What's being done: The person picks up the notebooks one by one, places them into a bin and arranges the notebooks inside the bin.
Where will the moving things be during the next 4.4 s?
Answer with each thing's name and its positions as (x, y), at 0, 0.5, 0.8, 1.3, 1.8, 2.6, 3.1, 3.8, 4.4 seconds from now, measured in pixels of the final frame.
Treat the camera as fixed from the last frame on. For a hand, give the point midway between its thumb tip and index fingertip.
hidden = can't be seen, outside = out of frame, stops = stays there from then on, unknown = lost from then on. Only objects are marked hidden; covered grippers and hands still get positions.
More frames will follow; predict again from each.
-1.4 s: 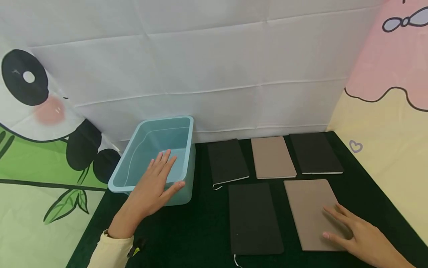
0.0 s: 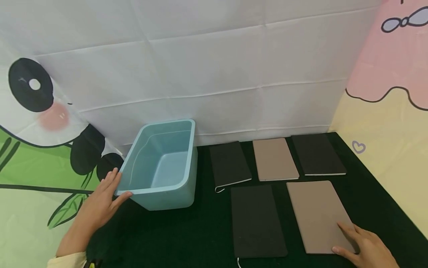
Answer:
large tan notebook: (320, 215) (320, 215) (322, 215) (324, 214) (308, 197) (280, 167) (248, 145) (201, 134) (175, 133)
right hand: (327, 235) (330, 235) (330, 226) (338, 214) unknown

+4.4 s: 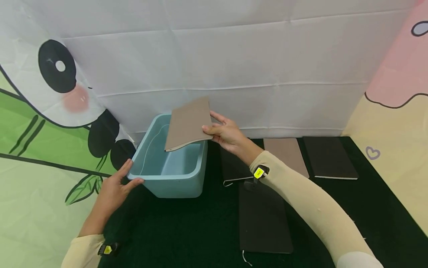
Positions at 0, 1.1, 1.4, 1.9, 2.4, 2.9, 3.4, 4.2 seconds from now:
large tan notebook: (190, 124) (177, 141) (175, 142) (173, 148) (184, 161) stops
right hand: (200, 119) (180, 131) (178, 132) (174, 137) (183, 135) (222, 140) (250, 168) (269, 201)

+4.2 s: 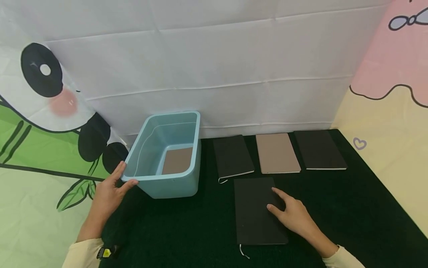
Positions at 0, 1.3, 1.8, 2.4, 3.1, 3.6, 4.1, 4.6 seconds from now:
large black notebook with ribbon: (259, 210) (256, 210) (256, 209) (255, 209) (252, 208) (251, 188) (241, 163) (226, 144)
right hand: (263, 196) (259, 208) (259, 206) (260, 202) (260, 196) (262, 177) (254, 153) (239, 134)

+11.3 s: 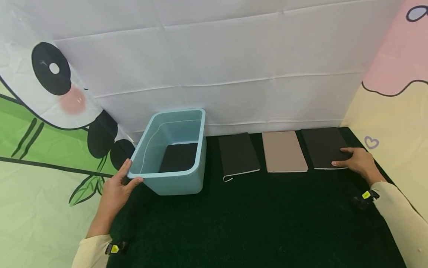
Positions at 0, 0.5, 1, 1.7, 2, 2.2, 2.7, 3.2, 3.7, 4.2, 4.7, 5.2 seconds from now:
plain black notebook: (327, 148) (329, 147) (328, 143) (327, 132) (318, 126) (309, 124) (279, 117) (243, 114) (210, 118) (191, 122) (180, 133) hidden
right hand: (330, 156) (335, 149) (336, 142) (341, 133) (335, 127) (329, 124) (301, 117) (262, 112) (227, 113) (201, 116) (186, 124) unknown

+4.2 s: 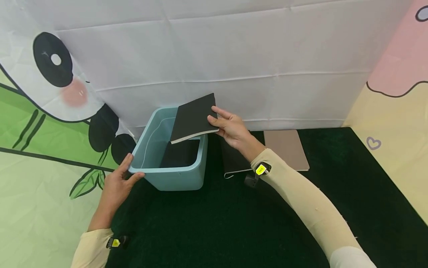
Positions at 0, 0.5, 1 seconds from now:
plain black notebook: (195, 118) (184, 129) hidden
right hand: (204, 113) (188, 120) unknown

